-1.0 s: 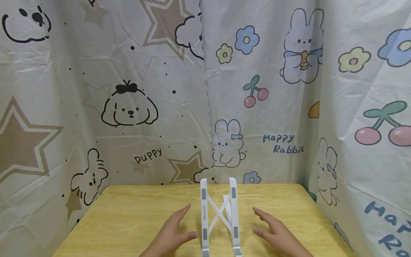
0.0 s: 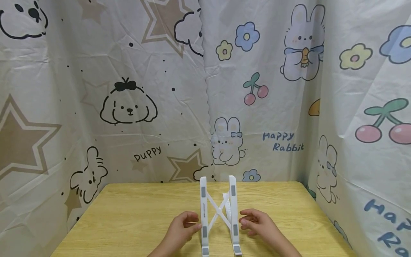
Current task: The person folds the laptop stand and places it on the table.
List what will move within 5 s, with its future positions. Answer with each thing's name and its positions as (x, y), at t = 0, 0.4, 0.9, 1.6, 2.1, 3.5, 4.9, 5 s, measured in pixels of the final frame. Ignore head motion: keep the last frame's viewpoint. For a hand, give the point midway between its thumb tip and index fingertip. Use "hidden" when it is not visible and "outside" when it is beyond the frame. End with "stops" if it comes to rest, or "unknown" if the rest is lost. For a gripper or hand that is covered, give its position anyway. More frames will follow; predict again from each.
left hand: (201, 218) (202, 218) (203, 219) (204, 221) (204, 221) (208, 219) (213, 217) (214, 217)
right hand: (239, 214) (237, 215) (235, 217) (234, 217) (234, 218) (230, 217) (226, 217) (225, 217)

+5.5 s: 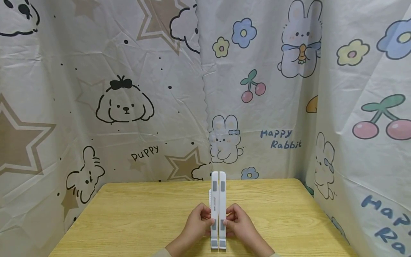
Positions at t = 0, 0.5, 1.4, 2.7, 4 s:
white folding laptop stand: (218, 210) (218, 210) (218, 210) (224, 210) (232, 210)
left hand: (213, 215) (213, 215) (213, 221) (215, 231) (219, 231)
right hand: (222, 215) (222, 215) (227, 206) (228, 176) (240, 180)

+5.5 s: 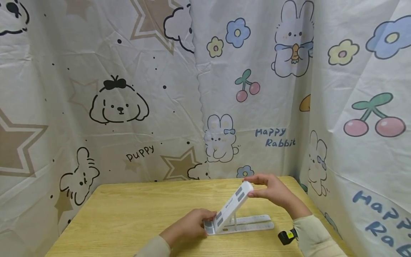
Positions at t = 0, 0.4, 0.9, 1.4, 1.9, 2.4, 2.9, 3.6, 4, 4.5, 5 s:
white folding laptop stand: (232, 212) (232, 212) (233, 213) (235, 219) (235, 220) (235, 218) (234, 217) stops
left hand: (212, 222) (214, 220) (237, 190) (249, 185) (250, 185) (249, 185) (246, 185) (246, 184) (245, 185) stops
right hand: (244, 185) (246, 187) (259, 207) (264, 218) (265, 222) (266, 222) (265, 227) (265, 232) (264, 228) (259, 233) (257, 234)

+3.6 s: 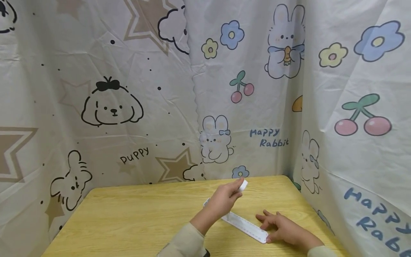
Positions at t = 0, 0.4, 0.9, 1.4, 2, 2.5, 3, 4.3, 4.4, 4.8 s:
white folding laptop stand: (231, 216) (231, 216) (230, 214) (230, 214) (229, 214) (228, 215) (224, 215) (217, 214) stops
left hand: (242, 184) (241, 185) (239, 187) (240, 186) (236, 188) (234, 189) (231, 188) (214, 188) stops
right hand: (262, 231) (260, 227) (256, 232) (253, 233) (251, 235) (248, 234) (238, 238) (220, 240) stops

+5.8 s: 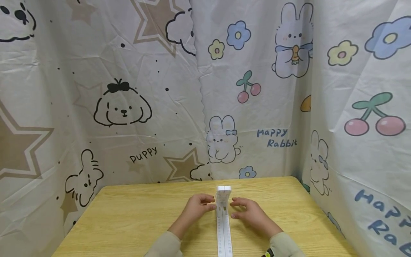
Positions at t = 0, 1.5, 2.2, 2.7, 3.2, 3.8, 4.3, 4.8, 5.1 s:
left hand: (215, 201) (218, 217) (218, 212) (218, 208) (217, 201) (219, 198) (219, 200) (219, 205) (220, 210)
right hand: (229, 207) (226, 215) (224, 210) (223, 207) (225, 201) (223, 197) (225, 202) (226, 204) (226, 208)

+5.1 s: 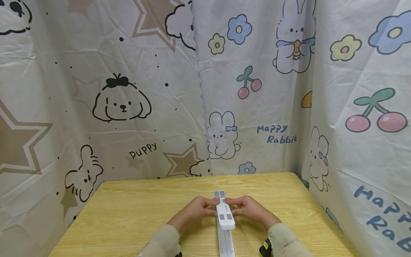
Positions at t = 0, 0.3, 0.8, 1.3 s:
white folding laptop stand: (224, 213) (224, 216) (224, 220) (224, 222)
left hand: (219, 205) (220, 209) (220, 213) (219, 215)

